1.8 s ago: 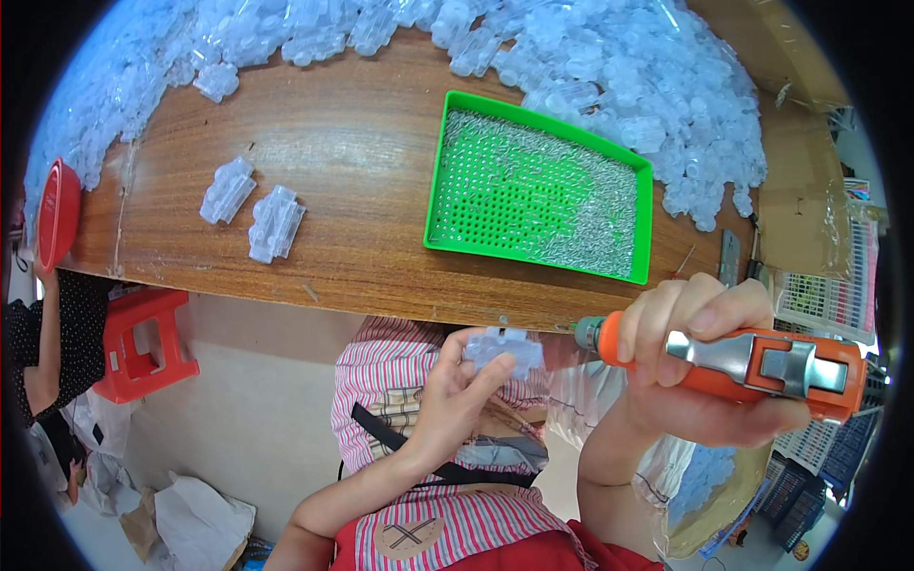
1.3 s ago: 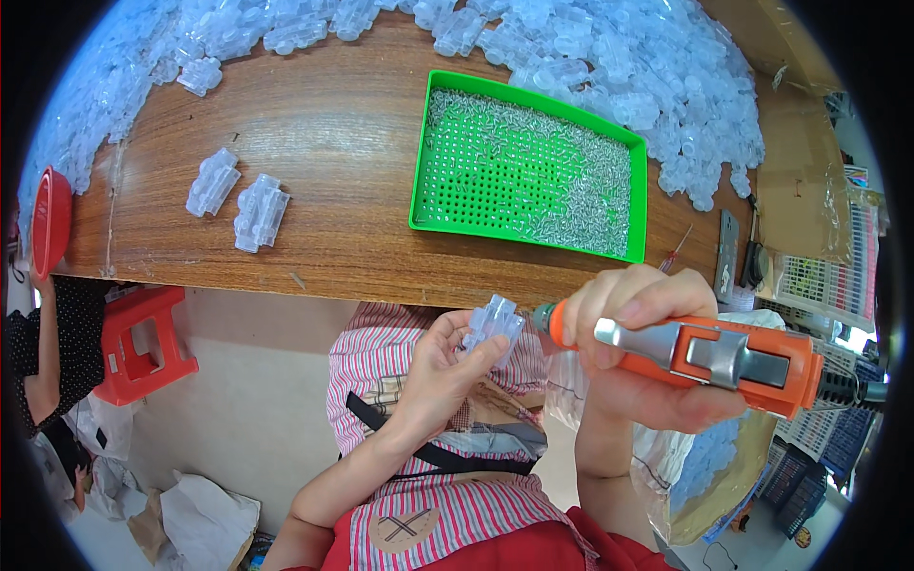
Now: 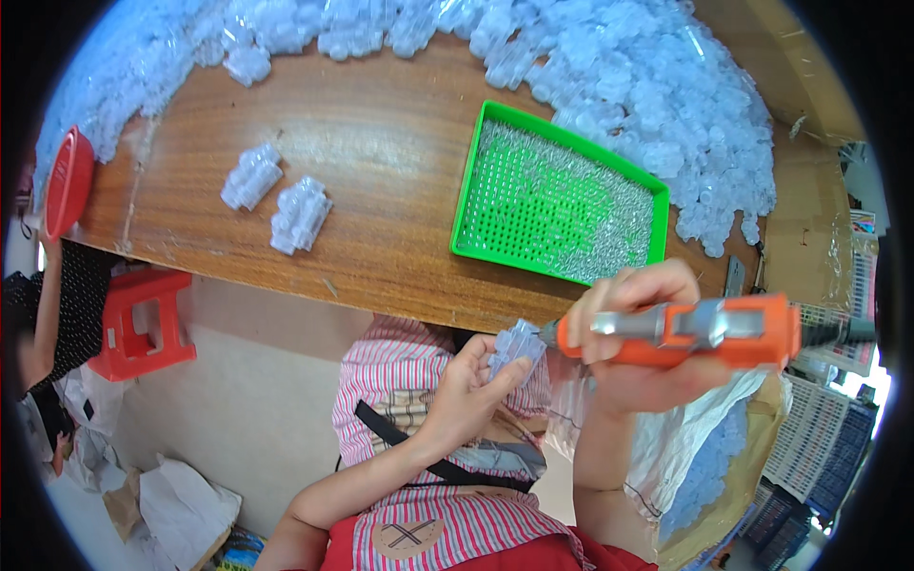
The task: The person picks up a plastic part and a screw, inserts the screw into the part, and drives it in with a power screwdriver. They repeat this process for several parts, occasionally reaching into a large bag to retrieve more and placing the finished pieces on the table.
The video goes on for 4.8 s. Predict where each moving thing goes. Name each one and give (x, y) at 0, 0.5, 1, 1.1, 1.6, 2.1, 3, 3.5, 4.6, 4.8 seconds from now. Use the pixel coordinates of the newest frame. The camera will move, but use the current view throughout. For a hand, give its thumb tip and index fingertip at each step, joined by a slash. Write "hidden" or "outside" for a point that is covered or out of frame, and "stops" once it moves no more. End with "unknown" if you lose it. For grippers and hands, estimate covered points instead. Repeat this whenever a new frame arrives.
orange power screwdriver: (678, 333) (736, 206) (733, 76) stops
translucent plastic part: (516, 351) (523, 358) (528, 323) (539, 322) (548, 300) (541, 307) (465, 313) (362, 243) (327, 239) (327, 239)
translucent plastic part: (251, 177) (251, 177) (251, 177) (251, 177) (251, 177) (251, 177) (251, 177) (250, 173) (451, 279) (460, 286)
translucent plastic part: (300, 216) (300, 216) (300, 216) (300, 216) (300, 216) (300, 216) (300, 216) (287, 209) (512, 361) (500, 374)
left hand: (521, 364)/(516, 348) (511, 382)/(515, 318) (499, 345)/(514, 281) (499, 337)/(527, 278) (495, 327)/(487, 243) (484, 317)/(477, 243) (324, 251)/(285, 175) (301, 236)/(278, 179) (423, 313)/(381, 143) (426, 320)/(393, 152)
right hand: (682, 366)/(636, 289) (724, 191)/(725, 181) (629, 285)/(720, 245) (554, 353)/(611, 276) (584, 304)/(560, 269) (575, 316)/(552, 282) (493, 318)/(495, 294) (393, 261)/(415, 227) (528, 293)/(497, 257) (494, 307)/(478, 254)

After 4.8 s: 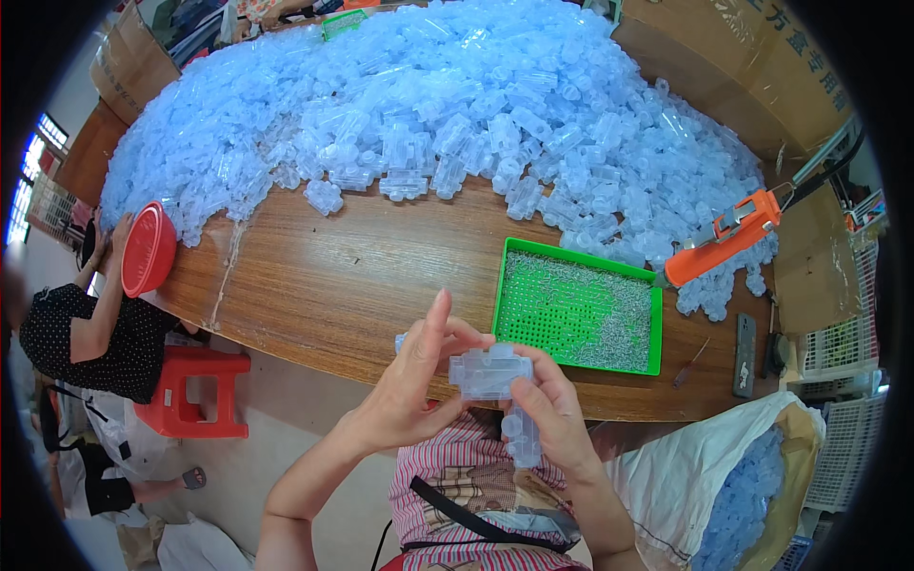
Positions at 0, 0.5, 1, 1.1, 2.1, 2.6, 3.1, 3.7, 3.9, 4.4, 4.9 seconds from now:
translucent plastic part: (404, 343) (425, 344) (468, 365) (488, 372) (691, 492) hidden hidden hidden hidden hidden hidden
translucent plastic part: (490, 371) (518, 359) (515, 432) (522, 439) (688, 542) hidden hidden hidden hidden hidden hidden
translucent plastic part: (523, 434) (539, 425) (552, 457) (557, 464) (679, 558) hidden hidden hidden hidden hidden hidden
translucent plastic part: (507, 174) (507, 174) (507, 174) (507, 174) (507, 174) (507, 174) (507, 174) (507, 174) (501, 180) (438, 266) (516, 368)
left hand: (469, 398)/(445, 290) (412, 372)/(410, 289) (451, 381)/(454, 334) (467, 390)/(473, 342) (654, 501)/(691, 456) unknown
right hand: (514, 385)/(504, 352) (541, 376)/(535, 348) (539, 418)/(536, 357) (541, 426)/(537, 358) (695, 513)/(700, 475) (799, 542)/(804, 541) (626, 429)/(633, 412) (665, 348)/(680, 334) (667, 347)/(681, 334) (602, 318)/(596, 302) (586, 339)/(580, 326)

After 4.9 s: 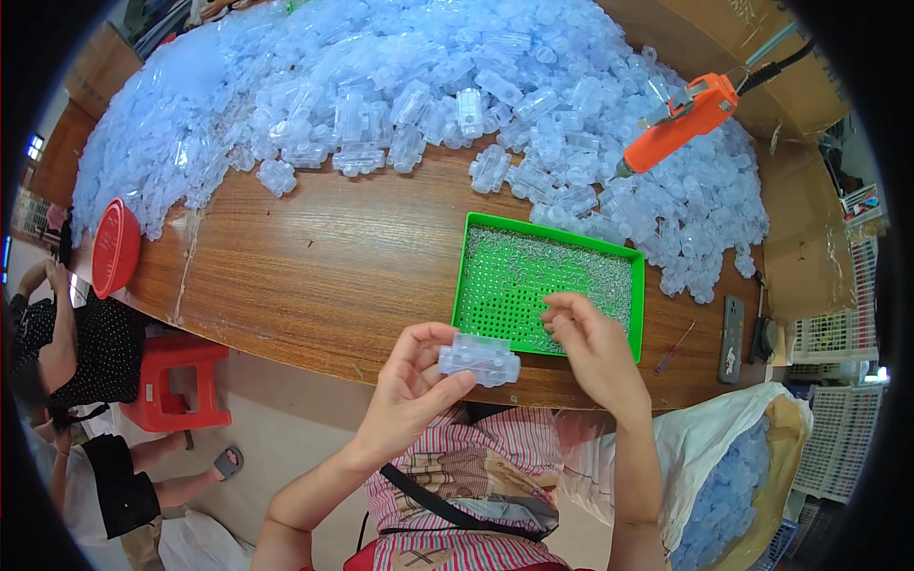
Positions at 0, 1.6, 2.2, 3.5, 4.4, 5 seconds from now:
orange power screwdriver: (681, 123) (621, 300) (612, 303) (519, 417) (708, 286) (710, 306)
translucent plastic part: (478, 360) (522, 361) (523, 359) (515, 355) (335, 290) (335, 290)
translucent plastic part: (406, 148) (406, 148) (406, 148) (406, 148) (406, 148) (432, 201)
left hand: (464, 378)/(451, 333) (514, 370)/(515, 359) (518, 372)/(516, 361) (522, 372)/(520, 358) (376, 220)/(347, 219) (430, 221)/(412, 205)
right hand: (559, 324)/(553, 309) (634, 300)/(597, 261) (622, 305)/(589, 266) (565, 495)/(562, 381) (711, 263)/(678, 242) (727, 297)/(669, 279)

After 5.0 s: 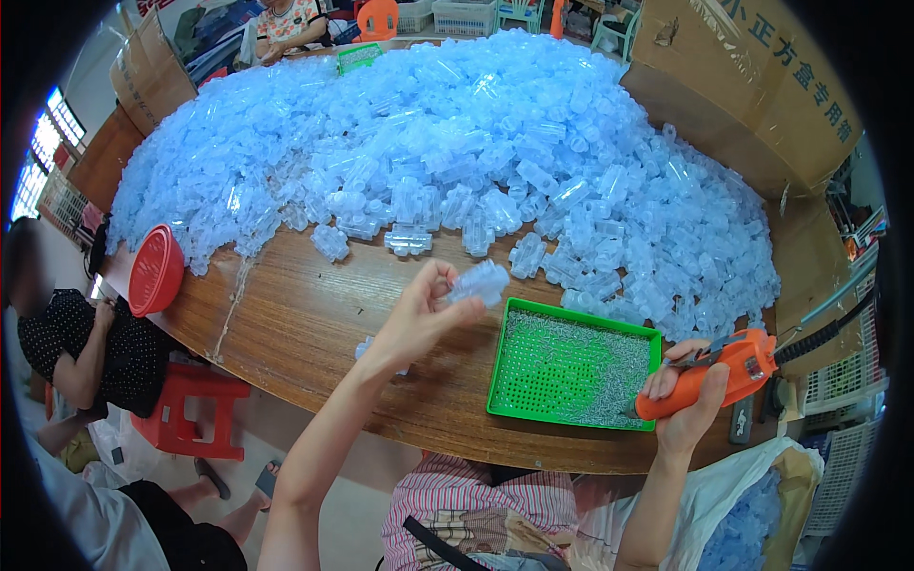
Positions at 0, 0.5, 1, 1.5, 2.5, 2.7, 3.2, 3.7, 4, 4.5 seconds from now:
orange power screwdriver: (708, 377) (698, 386) (658, 377) (652, 374) (655, 462) (676, 448) (653, 385) (650, 383) (649, 384) (643, 461)
translucent plastic part: (478, 284) (496, 445) (486, 472) (519, 458) (552, 426) stops
left hand: (475, 301)/(459, 285) (473, 412)/(469, 424) (481, 470)/(513, 461) (504, 441)/(524, 440) (554, 433)/(542, 423) stops
right hand: (727, 367)/(680, 354) (725, 386)/(664, 359) (682, 384)/(617, 349) (681, 382)/(614, 352) (702, 541)/(632, 438) (728, 514)/(660, 412) (690, 408)/(620, 362) (690, 403)/(617, 360) (692, 410)/(620, 361) (681, 534)/(627, 439)

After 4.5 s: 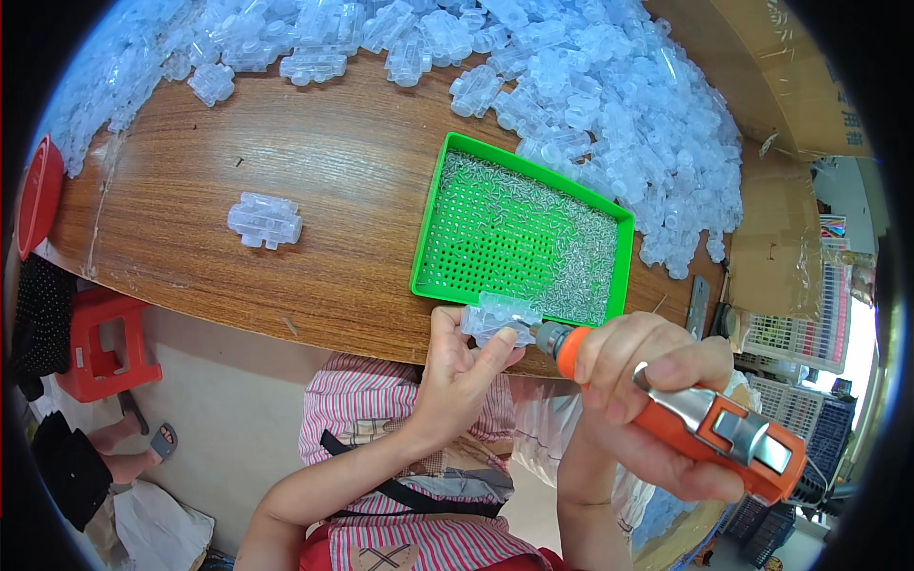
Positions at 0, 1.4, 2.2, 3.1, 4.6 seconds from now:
orange power screwdriver: (683, 413) (727, 284) (700, 284) (659, 286) (693, 388)
translucent plastic part: (501, 320) (318, 214) hidden (292, 200) (292, 200)
translucent plastic part: (313, 64) (313, 64) (397, 182) (502, 323) (509, 315)
left hand: (505, 332)/(484, 311) (329, 209)/(294, 184) (395, 204)/(376, 154) (499, 347)/(490, 320) (502, 334)/(494, 327)
right hand: (722, 519)/(666, 376) (742, 260)/(702, 225) (752, 301)/(651, 242) (717, 322)/(612, 246) (753, 469)/(674, 346)

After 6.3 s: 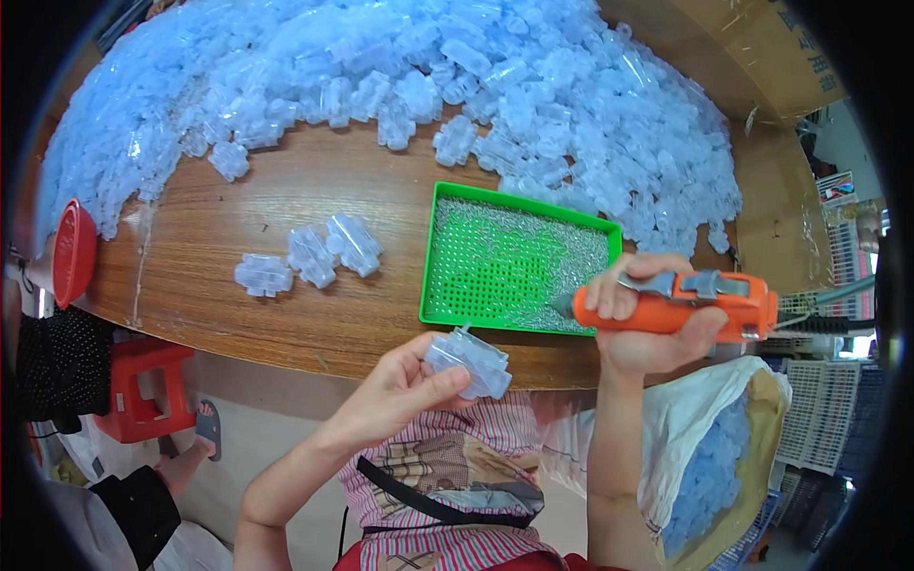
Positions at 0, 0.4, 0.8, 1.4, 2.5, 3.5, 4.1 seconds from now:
orange power screwdriver: (676, 305) (629, 278) (627, 276) (678, 408) (598, 425) (703, 348) (699, 339)
translucent plastic part: (468, 363) (474, 387) (462, 390) (497, 347) (497, 336) (339, 289) (339, 289)
left hand: (462, 372)/(474, 349) (487, 413)/(492, 374) (437, 356)/(491, 353) (499, 361)/(487, 333) (505, 348)/(487, 326) (351, 140)/(320, 134) (361, 142)/(346, 116)
right hand: (729, 324)/(637, 265) (669, 286)/(581, 243) (666, 281)/(579, 246) (751, 500)/(681, 380) (603, 525)/(546, 380) (751, 380)/(674, 307) (739, 368)/(663, 299)

